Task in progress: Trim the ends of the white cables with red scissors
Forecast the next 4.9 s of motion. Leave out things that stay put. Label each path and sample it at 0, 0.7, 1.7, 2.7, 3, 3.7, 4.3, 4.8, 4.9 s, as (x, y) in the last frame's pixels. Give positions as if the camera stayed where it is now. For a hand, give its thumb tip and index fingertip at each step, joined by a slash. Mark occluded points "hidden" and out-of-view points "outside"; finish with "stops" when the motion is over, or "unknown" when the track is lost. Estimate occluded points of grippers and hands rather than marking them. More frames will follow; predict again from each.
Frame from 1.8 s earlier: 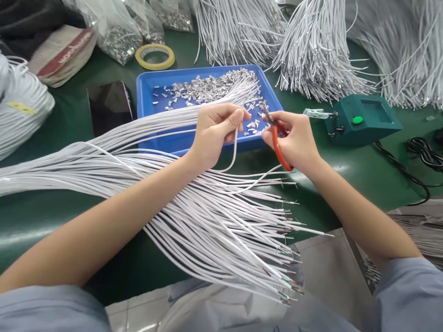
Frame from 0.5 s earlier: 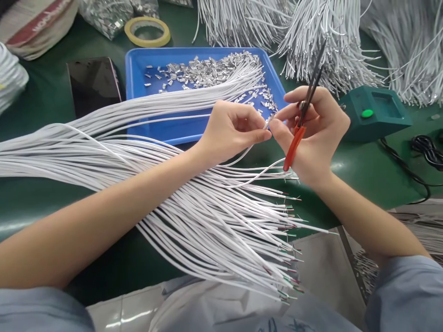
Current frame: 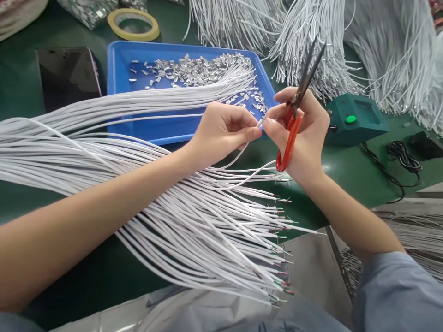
red-handled scissors: (296, 107) (301, 109) (302, 102) (307, 93) (309, 98) (305, 101) (314, 103) (328, 94) (325, 99)
white cable: (244, 149) (242, 146) (241, 149) (246, 147) (244, 149) (244, 148) (245, 152) (265, 192) (263, 192)
left hand: (276, 135)/(256, 139) (268, 131)/(253, 135) (272, 133)/(255, 138) (276, 134)/(264, 141) (277, 136)/(268, 143) (275, 138)/(267, 144) (276, 139)/(263, 147) (257, 192)/(256, 201) (255, 185)/(254, 194)
right hand: (262, 116)/(269, 103) (268, 116)/(278, 103) (266, 116)/(276, 108) (272, 103)/(278, 95) (270, 117)/(280, 103) (269, 121)/(277, 102) (276, 111)/(291, 99) (295, 87)/(313, 82) (296, 86)/(309, 84)

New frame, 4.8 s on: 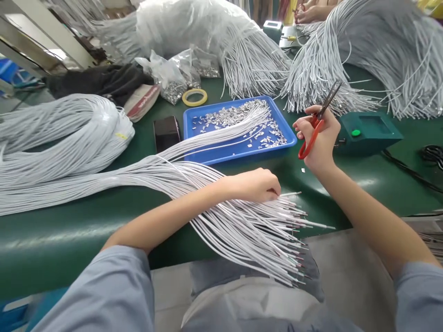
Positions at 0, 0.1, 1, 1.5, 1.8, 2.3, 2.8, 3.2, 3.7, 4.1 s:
red-handled scissors: (318, 121) (317, 124) (318, 123) (312, 126) (311, 126) (310, 126) (309, 125) (308, 127) outside (337, 67)
white cable: hidden hidden (242, 122) (260, 121) (240, 121) (238, 120) (234, 113) (259, 115) (255, 76) (269, 90)
left hand: (275, 194)/(276, 202) (273, 188)/(274, 197) (243, 124)/(246, 131) (256, 124)/(258, 131) (246, 118)/(244, 130) (254, 113)/(251, 130) (254, 111)/(249, 124) (269, 118)/(268, 125) (268, 92)/(274, 106) (264, 98)/(267, 110)
right hand: (294, 119)/(306, 115) (294, 119)/(303, 116) (315, 109)/(305, 111) (304, 115)/(299, 117) (302, 114)/(298, 116) (300, 117)/(294, 118) (298, 118)/(294, 119) (289, 126)/(292, 121) (321, 20)/outside (295, 62)/(303, 47)

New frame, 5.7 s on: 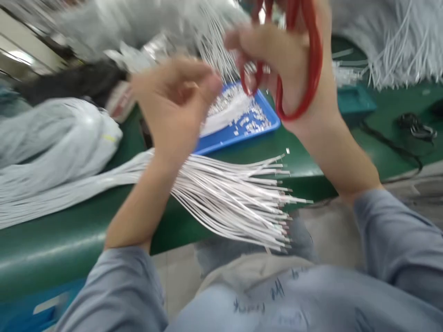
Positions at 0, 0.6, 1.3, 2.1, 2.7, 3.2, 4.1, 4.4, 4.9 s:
red-handled scissors: (294, 41) (259, 19) (246, 23) (248, 43) (244, 62) (229, 84) (242, 82) (252, 55) (253, 57)
white cable: (220, 81) (218, 81) (216, 78) (215, 79) (195, 62) (198, 70) (177, 54) (214, 78) (220, 78)
left hand: (216, 82)/(215, 79) (229, 89)/(230, 96) (230, 81)/(229, 97) (225, 81)/(223, 99) (202, 68)/(206, 68) (206, 75)/(213, 76) (180, 57)/(187, 67) (219, 87)/(219, 93) (224, 88)/(225, 97)
right hand: (245, 25)/outside (214, 66)/(219, 30) (213, 78)/(213, 33) (218, 79)/(213, 42) (221, 77)/(213, 44) (219, 95)/(206, 74) (224, 89)/(220, 72) (222, 76)/(215, 46) (224, 76)/(220, 54)

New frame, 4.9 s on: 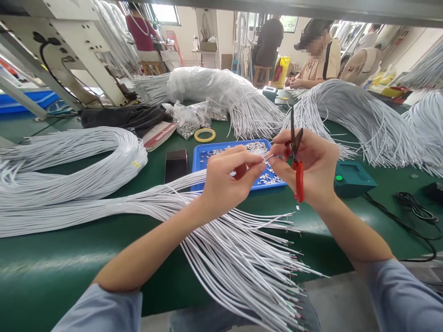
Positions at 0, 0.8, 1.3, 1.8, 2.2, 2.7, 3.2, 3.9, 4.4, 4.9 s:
red-handled scissors: (295, 155) (298, 151) (291, 152) (273, 153) (275, 145) (283, 131) (320, 110) (304, 122) (293, 146) (291, 156)
white cable: (266, 159) (263, 160) (261, 157) (289, 227) hidden hidden hidden hidden hidden hidden
white cable: hidden hidden hidden hidden (239, 167) (238, 164) (250, 156) (316, 244) (254, 181) (250, 186)
left hand: (267, 164)/(265, 169) (266, 164)/(260, 169) (270, 159)/(260, 166) (289, 235)/(287, 243) (235, 173)/(234, 175) (231, 168)/(229, 169) (245, 155)/(240, 164) (313, 238)/(317, 244) (275, 169)/(270, 170) (278, 172)/(264, 169)
right hand: (270, 158)/(272, 149) (269, 152)/(272, 142) (267, 157)/(270, 145) (267, 157)/(262, 152) (271, 148)/(266, 142) (274, 139)/(273, 134) (298, 110)/(302, 109) (285, 124)/(290, 116) (264, 157)/(271, 142) (268, 160)/(269, 147)

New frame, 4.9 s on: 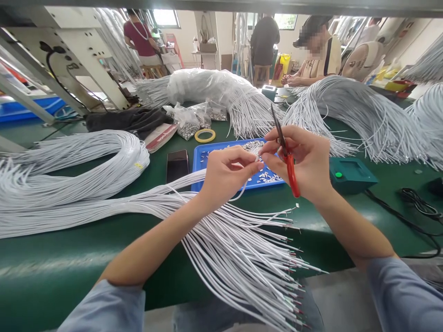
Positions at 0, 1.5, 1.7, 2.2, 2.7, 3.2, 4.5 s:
red-handled scissors: (286, 152) (279, 151) (282, 146) (263, 153) (262, 155) (263, 157) (292, 149)
white cable: (246, 183) (244, 184) (238, 185) (235, 181) (236, 182) (239, 153) (247, 179)
left hand: (273, 168)/(260, 167) (261, 160)/(261, 163) (256, 153)/(258, 157) (250, 150)/(251, 154) (252, 153)/(255, 154) (252, 155)/(257, 157) (268, 163)/(267, 171)
right hand: (263, 157)/(264, 144) (262, 157)/(259, 145) (264, 150)/(263, 136) (258, 160)/(251, 146) (260, 163)/(248, 147) (259, 166)/(247, 150) (259, 161)/(267, 144)

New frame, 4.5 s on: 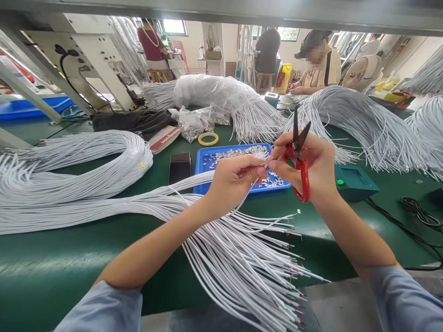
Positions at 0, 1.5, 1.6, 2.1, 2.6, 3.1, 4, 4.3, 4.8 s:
red-handled scissors: (298, 155) (296, 153) (296, 154) (278, 148) (289, 134) (300, 128) (300, 131) (300, 147) (296, 155)
white cable: (252, 183) (249, 186) (247, 188) (307, 251) hidden hidden hidden hidden hidden
white cable: hidden hidden hidden hidden (241, 169) (249, 160) (290, 188) (263, 159) (264, 160)
left hand: (274, 168)/(272, 176) (274, 168)/(266, 172) (271, 164)/(260, 166) (307, 256)/(304, 258) (234, 175)/(235, 178) (241, 164)/(244, 162) (291, 192)/(293, 199) (269, 164)/(270, 168) (271, 164)/(269, 165)
right hand: (265, 165)/(273, 149) (265, 163)/(273, 147) (268, 161)/(273, 146) (274, 148)/(271, 141) (278, 136)/(279, 131) (284, 128)/(288, 122) (279, 136)/(282, 126) (271, 158)/(275, 142) (263, 165)/(273, 146)

